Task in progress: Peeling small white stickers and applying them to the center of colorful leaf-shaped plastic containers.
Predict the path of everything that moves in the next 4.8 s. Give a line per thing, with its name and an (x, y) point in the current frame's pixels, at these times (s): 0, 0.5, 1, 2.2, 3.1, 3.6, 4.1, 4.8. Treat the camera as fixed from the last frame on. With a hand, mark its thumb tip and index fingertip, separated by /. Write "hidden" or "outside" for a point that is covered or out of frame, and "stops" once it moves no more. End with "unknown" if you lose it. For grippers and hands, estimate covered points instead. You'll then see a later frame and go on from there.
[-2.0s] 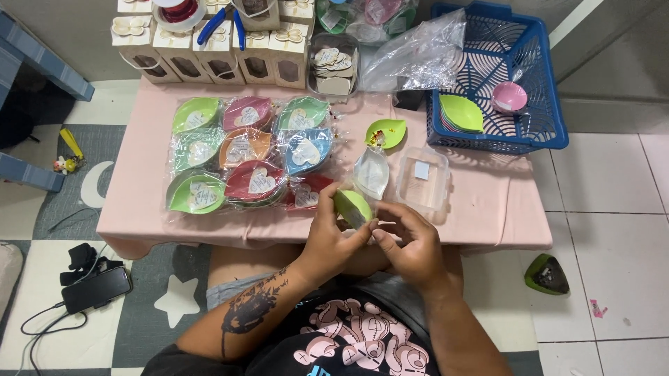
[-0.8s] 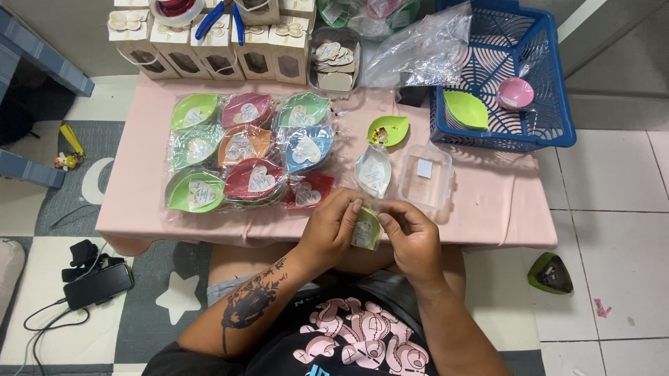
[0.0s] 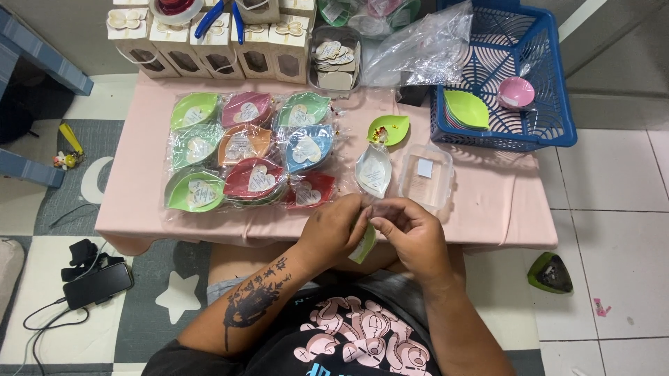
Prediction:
green leaf-shaped dish in clear wrapper: (364, 243) (356, 257) (365, 223) (357, 236) (359, 230) (356, 228) (352, 242) (357, 239)
left hand: (371, 212)/(367, 212) (366, 231)/(364, 225) (378, 239)/(370, 201) (365, 253)/(373, 225) (376, 242)/(365, 224) (368, 234)/(363, 228) (368, 237)/(370, 242) (364, 251)/(368, 236)
right hand: (371, 219)/(376, 202) (378, 228)/(379, 195) (390, 210)/(391, 205) (381, 226)/(372, 231) (374, 227)/(375, 225) (389, 220)/(378, 211) (376, 237)/(373, 235) (376, 229)/(364, 228)

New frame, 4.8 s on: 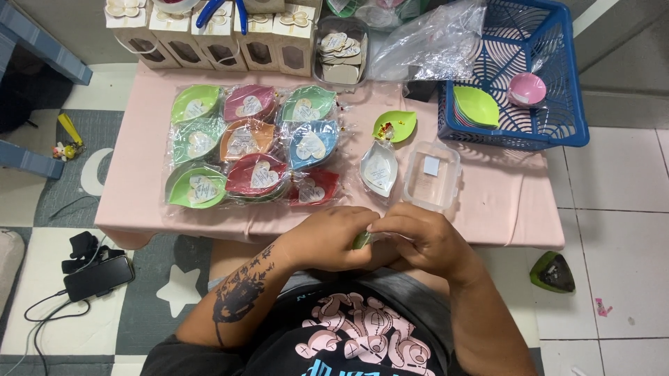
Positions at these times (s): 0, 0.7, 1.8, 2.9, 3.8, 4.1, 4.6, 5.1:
green leaf-shaped dish in clear wrapper: (362, 239) (365, 235) (344, 255) (368, 227) (359, 235) (366, 234) (374, 227) (353, 250)
left hand: (368, 251)/(372, 235) (376, 247)/(372, 224) (372, 239)/(370, 248) (386, 231)/(376, 211) (372, 237)/(378, 237) (379, 239)/(376, 220) (393, 235)/(382, 212) (381, 254)/(383, 230)
right hand: (381, 230)/(369, 228) (384, 225)/(380, 221) (382, 247)/(371, 233) (387, 216)/(382, 213) (383, 229)/(377, 228) (385, 223)/(382, 220) (396, 214)/(391, 210) (386, 235)/(381, 236)

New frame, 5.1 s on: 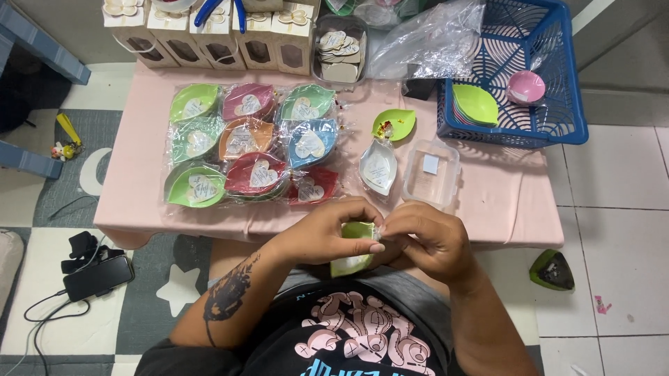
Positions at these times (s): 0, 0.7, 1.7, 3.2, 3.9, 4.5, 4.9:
green leaf-shaped dish in clear wrapper: (352, 249) (355, 237) (349, 230) (358, 231) (356, 242) (349, 244) (348, 239)
small gold twist tie: hidden hidden hidden (383, 188) (379, 208) (376, 210) (373, 209)
left hand: (380, 253)/(382, 229) (377, 224)/(382, 221) (370, 216)/(369, 222) (373, 197)/(379, 201) (376, 206)/(379, 204) stops
right hand: (386, 233)/(380, 234) (380, 214)/(378, 211) (408, 121)/(404, 125) (393, 179)/(391, 180) (386, 204)/(383, 205) (380, 208)/(384, 209) (380, 206)/(382, 211)

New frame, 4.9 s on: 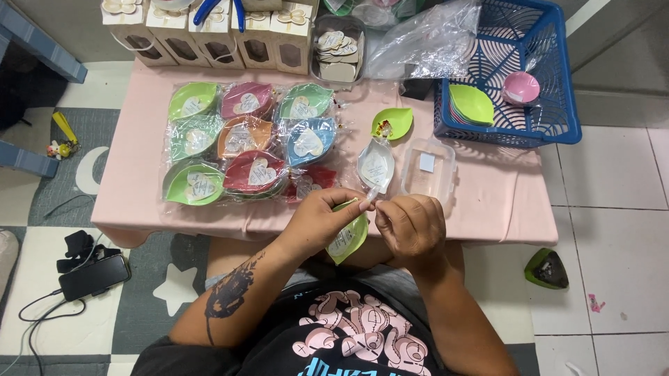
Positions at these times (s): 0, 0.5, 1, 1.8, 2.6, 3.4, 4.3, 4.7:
green leaf-shaped dish in clear wrapper: (347, 235) hidden hidden hidden (345, 240) (340, 256) stops
small gold twist tie: (372, 206) hidden hidden hidden (375, 219) (371, 233) (372, 229) (373, 223)
left hand: (369, 203)/(373, 201) (375, 206)/(379, 201) (375, 209)/(381, 204) (374, 208)/(377, 203) (372, 217)/(376, 212) (377, 233)/(380, 236) stops
right hand: (379, 202)/(380, 207) (380, 206)/(377, 203) (385, 210)/(383, 204) (386, 207)/(383, 204) (380, 224)/(382, 209) (407, 223)/(408, 224) (376, 229)/(377, 213) (364, 233)/(365, 229)

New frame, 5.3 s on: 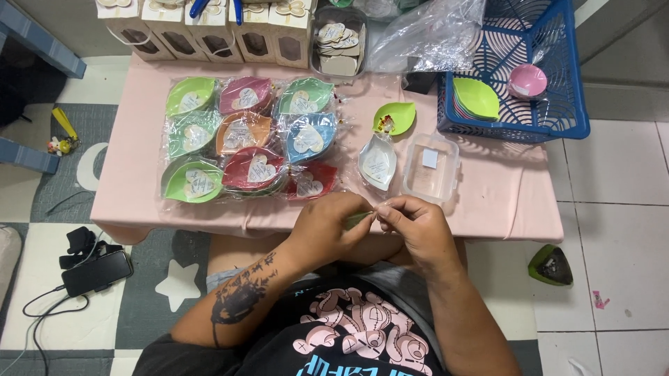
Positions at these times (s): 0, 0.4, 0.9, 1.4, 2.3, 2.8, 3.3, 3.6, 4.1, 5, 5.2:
green leaf-shaped dish in clear wrapper: (355, 219) (346, 232) (349, 234) (351, 234) (352, 240) (356, 217) (357, 218) (358, 219) (358, 222) (356, 230) (355, 232)
left hand: (372, 219)/(370, 214) (367, 206)/(367, 202) (372, 207)/(372, 204) (371, 206)/(372, 204) (374, 227)/(373, 223) (375, 216)/(376, 210) (378, 210)/(381, 207) (378, 210)/(379, 206) (379, 205)/(384, 207) (372, 222)/(370, 217) (373, 225)/(370, 218)
right hand: (380, 209)/(378, 207) (385, 215)/(382, 202) (388, 209)/(383, 202) (376, 217)/(379, 211) (381, 225)/(381, 214) (383, 213)/(382, 207) (388, 213)/(392, 208) (386, 213)/(391, 208) (388, 210)/(392, 205) (380, 212)/(379, 210) (377, 211)/(376, 209)

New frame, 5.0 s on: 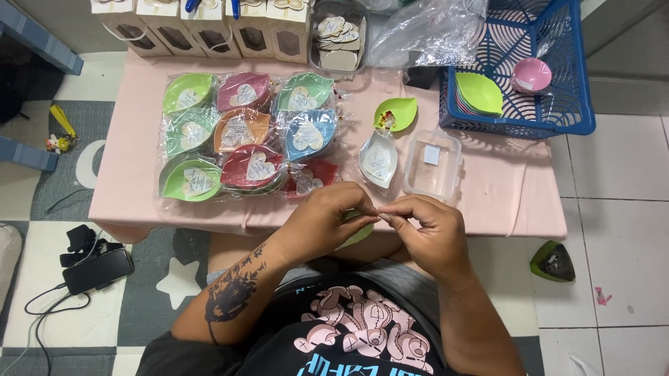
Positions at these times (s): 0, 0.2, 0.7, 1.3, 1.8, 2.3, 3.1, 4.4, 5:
green leaf-shaped dish in clear wrapper: (356, 229) (356, 231) (346, 255) (342, 263) (346, 253) (350, 250) (355, 246) hidden hidden
small gold twist tie: (378, 214) (377, 215) (375, 222) (373, 231) (373, 219) (373, 214) (378, 212) (379, 222) (383, 227)
left hand: (372, 221)/(371, 216) (373, 223)/(371, 217) (378, 233)/(375, 223) (371, 241)/(369, 229) (374, 228)/(371, 215) (370, 217)/(363, 209) (373, 209)/(372, 204) (364, 233)/(378, 228) (378, 221)/(380, 220)
right hand: (381, 211)/(379, 209) (378, 210)/(376, 208) (369, 214)/(369, 211) (377, 230)/(369, 226) (380, 219)/(381, 201) (372, 216)/(372, 208) (385, 208)/(381, 209) (383, 226)/(387, 225) (386, 226)/(387, 226)

